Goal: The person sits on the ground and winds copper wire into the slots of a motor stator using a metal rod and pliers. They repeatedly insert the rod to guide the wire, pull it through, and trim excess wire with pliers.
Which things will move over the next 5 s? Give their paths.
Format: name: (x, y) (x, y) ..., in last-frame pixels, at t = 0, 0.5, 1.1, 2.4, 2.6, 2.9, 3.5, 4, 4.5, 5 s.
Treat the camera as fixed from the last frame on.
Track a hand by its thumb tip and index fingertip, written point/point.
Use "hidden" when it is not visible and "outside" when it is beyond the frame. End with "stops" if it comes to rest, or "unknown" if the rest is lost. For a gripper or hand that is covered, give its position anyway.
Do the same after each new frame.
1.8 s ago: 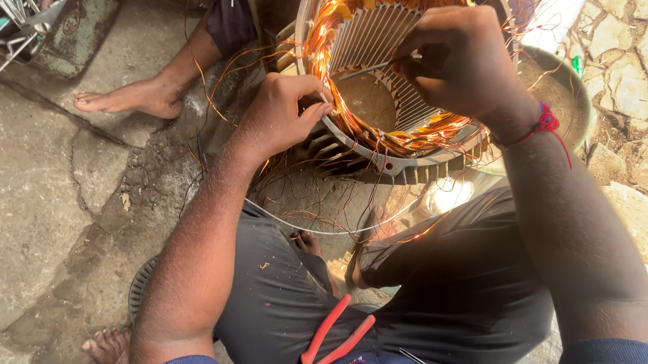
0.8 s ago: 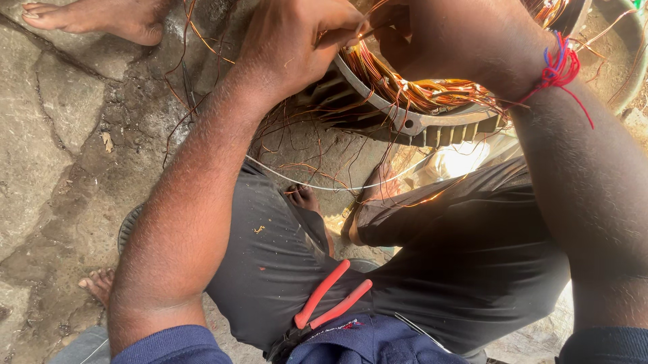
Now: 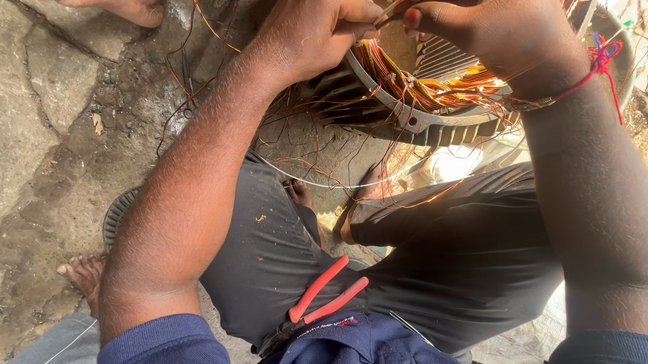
thin dark grey rod-like sleeve: (387, 16) (408, 21) (458, 139) hidden hidden hidden (443, 114) (450, 144) (440, 174) (404, 111)
small steel scissors: (413, 330) (413, 330) (413, 330) (428, 359) (427, 359) (425, 357) outside (444, 258) (437, 193) (392, 286)
curved grey sleeve piece: hidden hidden hidden hidden hidden hidden hidden (507, 126) (492, 144) (511, 101)
left hand: (376, 32)/(379, 25) (370, 41)/(380, 8) (435, 139)/(447, 120) unknown
right hand: (417, 21)/(413, 11) (454, 29)/(466, 18) (480, 155)/(502, 140) outside outside outside outside (448, 348)/(431, 309) (429, 281)/(432, 256) (403, 310)/(396, 299)

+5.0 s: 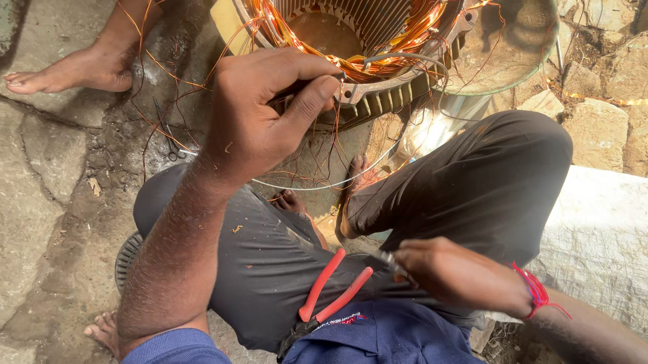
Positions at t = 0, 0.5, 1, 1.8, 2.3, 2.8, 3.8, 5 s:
thin dark grey rod-like sleeve: (316, 82) (328, 110) (317, 104) (357, 132) outside outside outside outside
small steel scissors: (390, 261) (309, 323) (336, 290) stops
left hand: (329, 84)/(330, 78) (345, 108)/(349, 102) (318, 113)/(330, 99) (297, 85)/(272, 44) (297, 20)/outside (327, 21)/(331, 16) (322, 24)/(326, 17) (301, 15)/(300, 7)
right hand: (404, 279)/(395, 271) (369, 311)/(367, 302) (297, 123)/(299, 89) (339, 118)/(340, 95) outside outside (356, 2)/outside outside

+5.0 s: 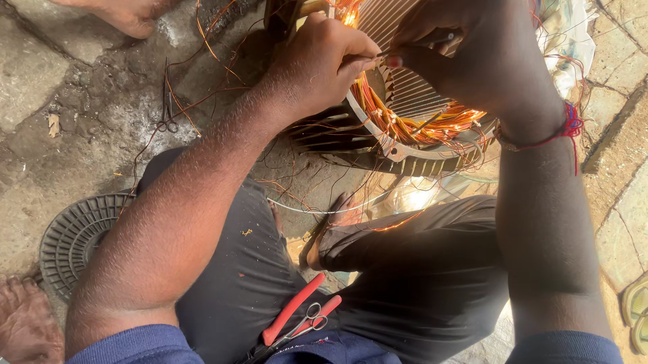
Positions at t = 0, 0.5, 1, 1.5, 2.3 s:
thin dark grey rod-like sleeve: (420, 44) (420, 45) (422, 49) (413, 57) (413, 38)
right hand: (401, 55)/(402, 46) (413, 59)/(425, 47) (419, 62)/(426, 47) (402, 74)/(402, 58) (444, 41)/(444, 40)

